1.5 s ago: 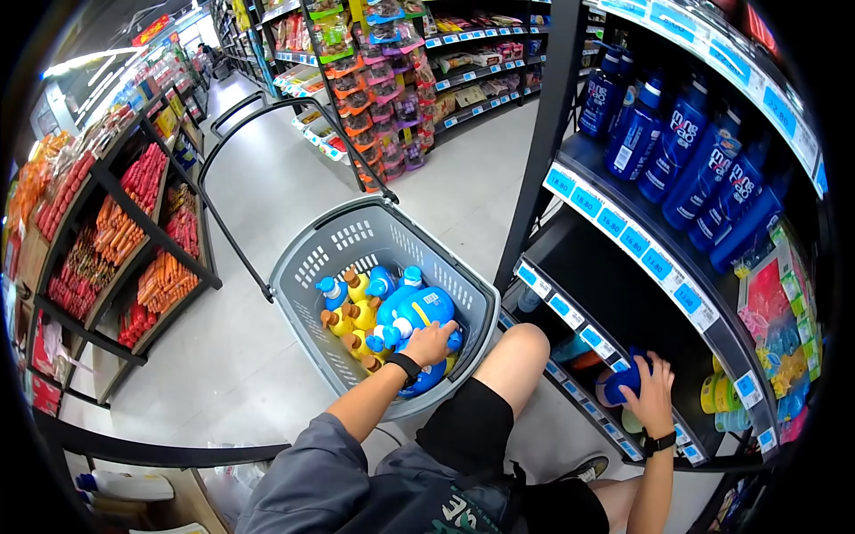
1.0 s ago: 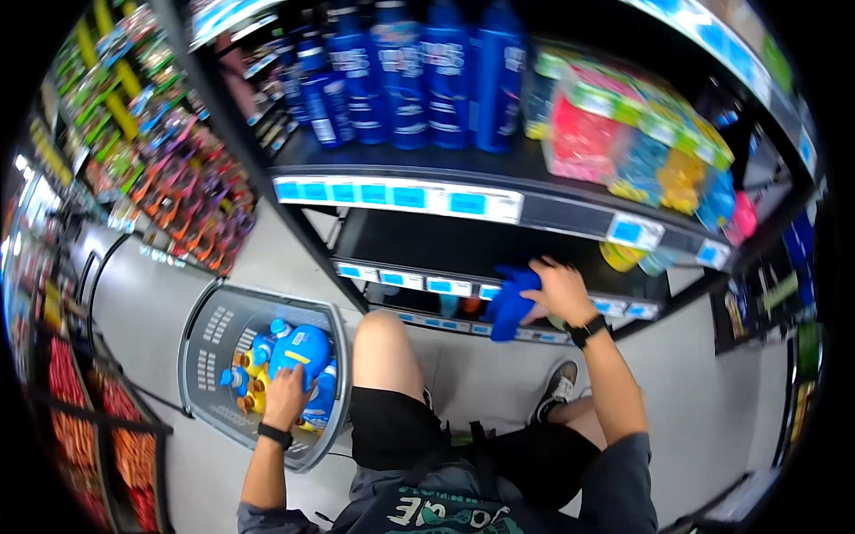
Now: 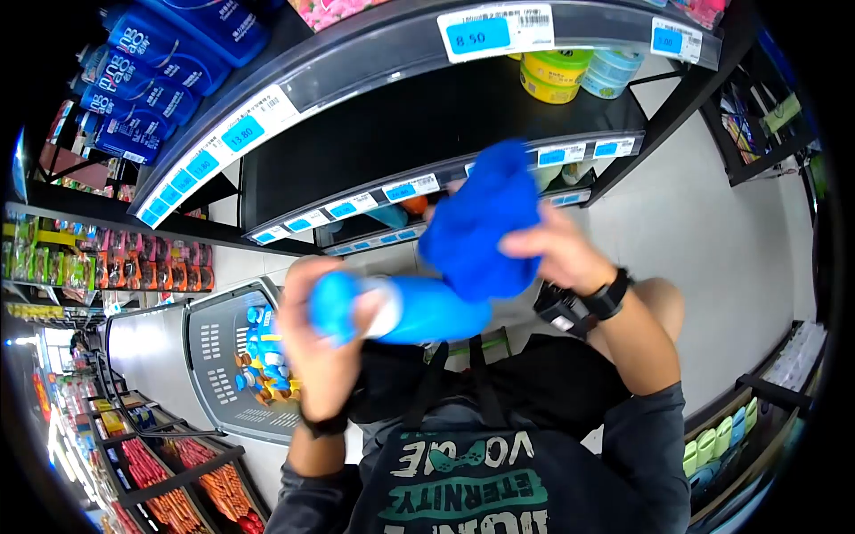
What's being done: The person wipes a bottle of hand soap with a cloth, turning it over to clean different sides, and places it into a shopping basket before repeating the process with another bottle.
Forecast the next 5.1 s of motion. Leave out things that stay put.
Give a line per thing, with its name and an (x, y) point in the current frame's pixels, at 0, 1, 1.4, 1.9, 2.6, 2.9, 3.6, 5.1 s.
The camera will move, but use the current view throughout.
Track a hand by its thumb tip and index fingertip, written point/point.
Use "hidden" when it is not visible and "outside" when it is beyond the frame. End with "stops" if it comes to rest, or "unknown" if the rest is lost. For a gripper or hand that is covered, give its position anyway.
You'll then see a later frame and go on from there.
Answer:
blue cloth: (486, 224) (468, 257) (480, 228) (495, 224) (430, 273) (457, 258) (495, 225) (513, 214)
blue pump soap bottle with white label: (407, 308) (377, 280) (406, 265) (414, 259) (437, 303) (392, 289) (376, 249) (431, 244)
left hand: (379, 294)/(335, 267) (289, 277)/(283, 268) (312, 255)/(315, 257) (366, 253)/(342, 221) (392, 267)/(389, 253) (342, 256)/(343, 249) (333, 269)/(316, 226) (469, 302)/(420, 250)
right hand: (506, 228)/(474, 191) (500, 279)/(434, 220) (491, 192)/(437, 202) (488, 202)/(444, 213) (425, 295)/(415, 252) (465, 240)/(447, 237) (479, 229)/(453, 219) (518, 203)/(489, 192)

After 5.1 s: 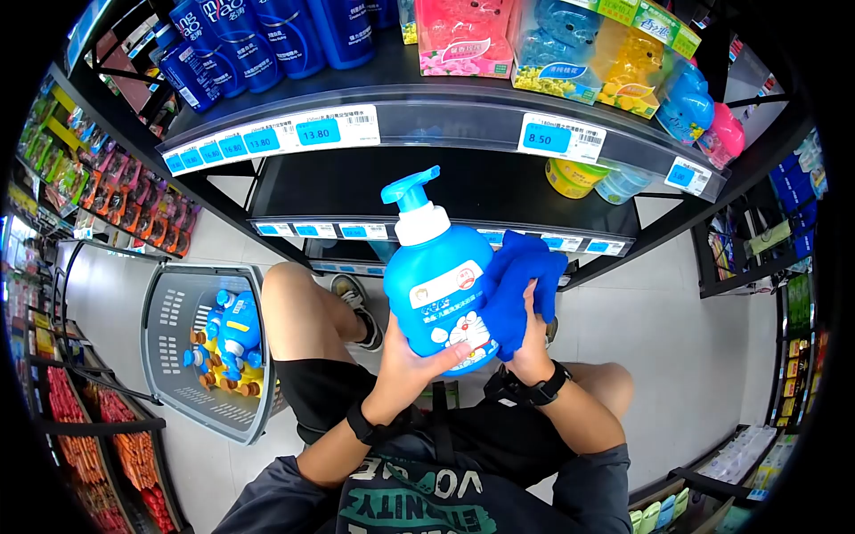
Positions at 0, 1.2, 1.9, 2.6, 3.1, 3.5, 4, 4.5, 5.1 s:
blue cloth: (518, 283) (538, 275) (520, 262) (497, 281) (483, 314) (524, 285) (493, 322) (483, 310) (478, 297)
blue pump soap bottle with white label: (441, 288) (463, 315) (464, 320) (436, 310) (423, 295) (463, 301) (431, 329) (426, 336) (442, 354)
left hand: (467, 345)/(432, 292) (428, 340)/(434, 297) (455, 328)/(452, 309) (390, 295)/(425, 289) (387, 312)/(389, 281) (447, 350)/(416, 284) (450, 320)/(416, 280) (421, 343)/(387, 295) (469, 377)/(448, 324)
right hand: (528, 276)/(502, 260) (505, 272)/(512, 224) (513, 250)/(499, 236) (500, 283)/(475, 269) (466, 327)/(447, 304) (516, 284)/(487, 255) (472, 339)/(481, 303) (476, 317)/(452, 302) (481, 295)/(453, 287)

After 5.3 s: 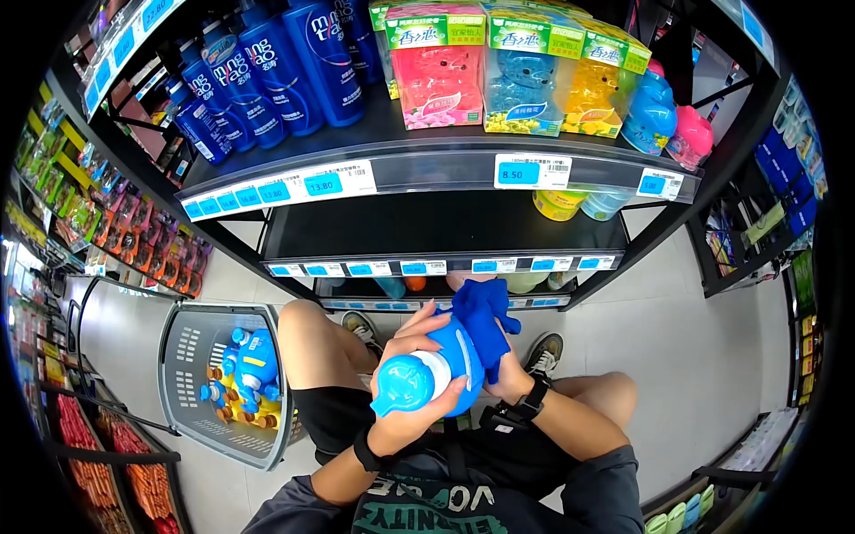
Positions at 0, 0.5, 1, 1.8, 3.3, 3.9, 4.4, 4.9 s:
blue cloth: (485, 318) (472, 350) (455, 348) (452, 224) (551, 295) (546, 288) (524, 295) (492, 306)
blue pump soap bottle with white label: (441, 364) (411, 361) (361, 329) (381, 214) hidden hidden hidden hidden
left hand: (465, 377)/(440, 342) (426, 362)/(396, 332) (324, 327)/(307, 301) (325, 177)/(330, 169) unknown
right hand: (484, 314)/(463, 308) (449, 378)/(440, 325) (450, 350)/(443, 338) (465, 222)/(458, 198) (574, 291)/(563, 282) (568, 288)/(557, 275) (544, 289)/(530, 280) (511, 297)/(494, 286)

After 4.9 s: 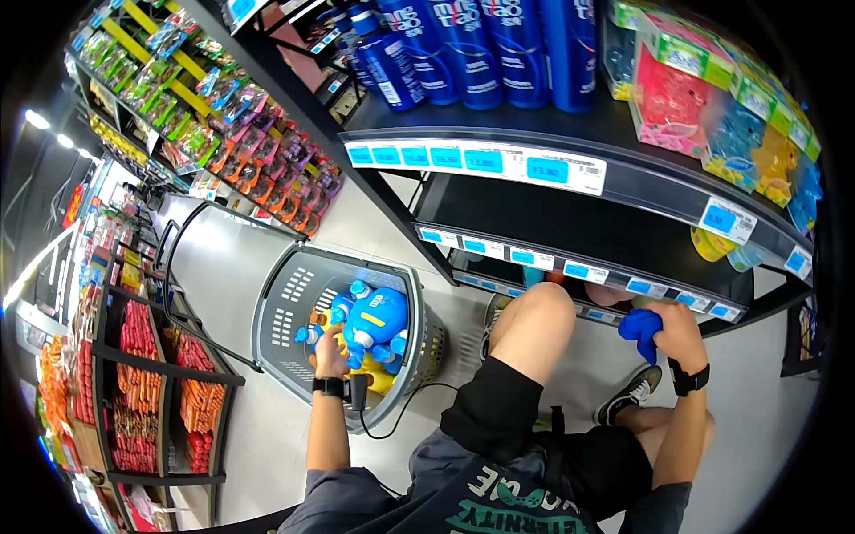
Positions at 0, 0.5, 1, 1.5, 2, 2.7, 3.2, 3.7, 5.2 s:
blue cloth: (641, 330) (631, 323) (659, 313) (680, 347) (700, 329) (680, 331) (686, 319) (668, 343) (665, 329)
blue pump soap bottle with yellow label: (377, 318) (380, 314) (503, 321) (759, 346) (800, 326) (771, 363) (678, 339) (671, 354) (658, 372)
left hand: (337, 325)/(339, 325) (367, 321)/(358, 320) (362, 302)/(353, 298) (635, 333)/(630, 313) (655, 336)/(640, 310) (637, 351)/(615, 280) (621, 371)/(600, 317) (594, 355)/(590, 318) (605, 367)/(593, 329)
right hand: (659, 326)/(648, 311) (649, 321)/(637, 304) (678, 313)/(670, 294) (665, 363)/(685, 314) (695, 356)/(698, 305) (690, 325)/(664, 321) (697, 332)/(667, 316) (647, 360)/(648, 334) (666, 331)/(647, 329)

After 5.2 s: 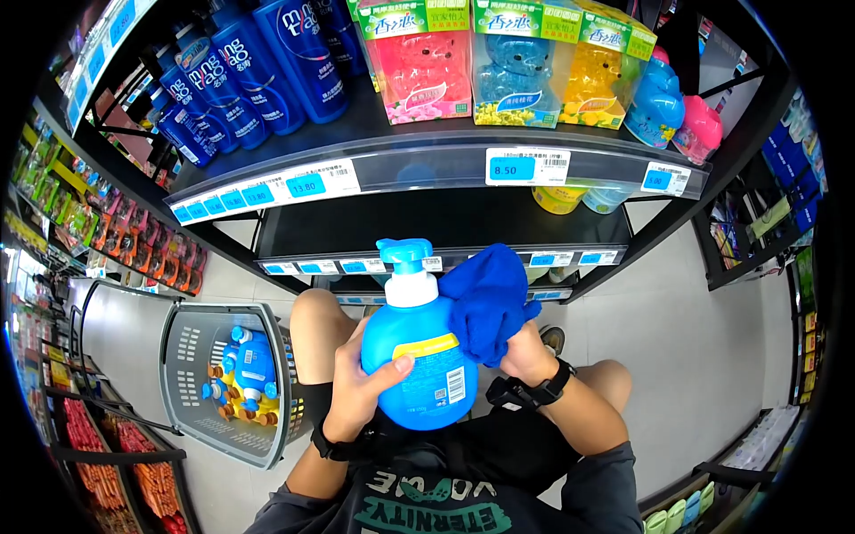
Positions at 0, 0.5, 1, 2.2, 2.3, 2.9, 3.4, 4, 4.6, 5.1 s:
blue cloth: (490, 300) (446, 359) (453, 363) (440, 341) (440, 338) (443, 329) (459, 310) (489, 263) (510, 260) (409, 355)
blue pump soap bottle with yellow label: (419, 356) (357, 339) (378, 327) (399, 306) (397, 305) (396, 313) (440, 379) (394, 364) (393, 337) (393, 318)
left hand: (410, 357)/(402, 321) (338, 347)/(326, 314) (357, 346)/(338, 299) (411, 355)/(377, 288) (421, 355)/(377, 286) (444, 386)/(360, 291) (442, 436)/(436, 337) (322, 374)/(443, 342) unknown
right hand: (491, 302)/(469, 306) (432, 382)/(419, 365) (437, 373)/(409, 354) (423, 363)/(417, 310) (421, 359)/(418, 308) (433, 341)/(414, 322) (459, 307)/(443, 280) (521, 241)/(471, 222) (506, 279)/(481, 246) (424, 413)/(400, 387)

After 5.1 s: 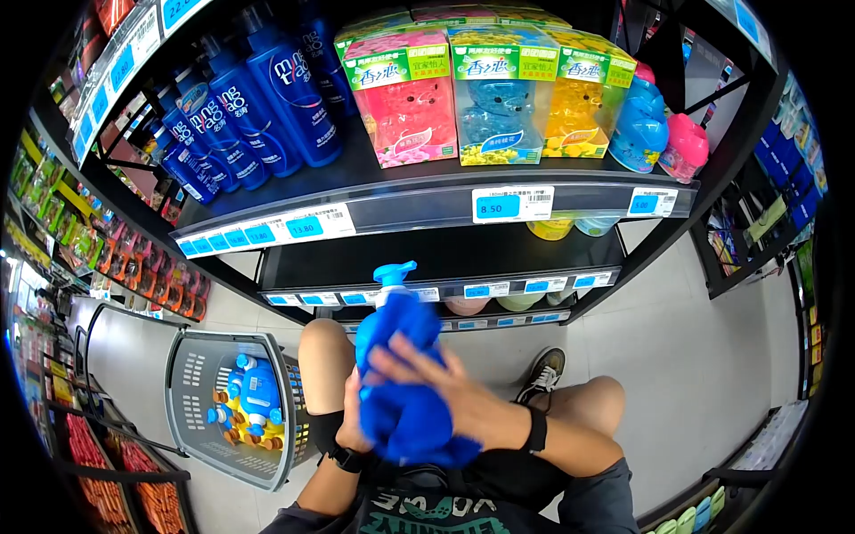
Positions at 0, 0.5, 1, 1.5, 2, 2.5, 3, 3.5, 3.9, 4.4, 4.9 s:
blue cloth: (405, 384) (430, 343) (428, 328) (399, 351) (446, 355) (511, 295) (494, 287) (507, 289) (517, 286) (533, 289) (497, 295)
blue pump soap bottle with yellow label: (390, 350) (391, 360) (405, 376) (340, 350) (397, 322) (482, 256) (498, 222) hidden hidden hidden hidden
left hand: (357, 364)/(397, 345) (337, 355)/(381, 337) (402, 378)/(392, 351) (359, 377)/(325, 344) (417, 357)/(394, 320) (476, 278)/(470, 234) (485, 228)/(477, 209) (446, 188)/(441, 168) (436, 187)/(431, 169) (362, 219)/(371, 210) (210, 390)/(216, 390)
right hand: (420, 437)/(397, 414) (430, 375)/(417, 341) (430, 327)/(422, 311) (407, 354)/(393, 336) (442, 353)/(429, 343) (501, 294)/(496, 282) (487, 294)/(478, 288) (500, 298)/(495, 280) (510, 293)/(505, 283) (529, 294)/(524, 279) (508, 290)/(502, 275)

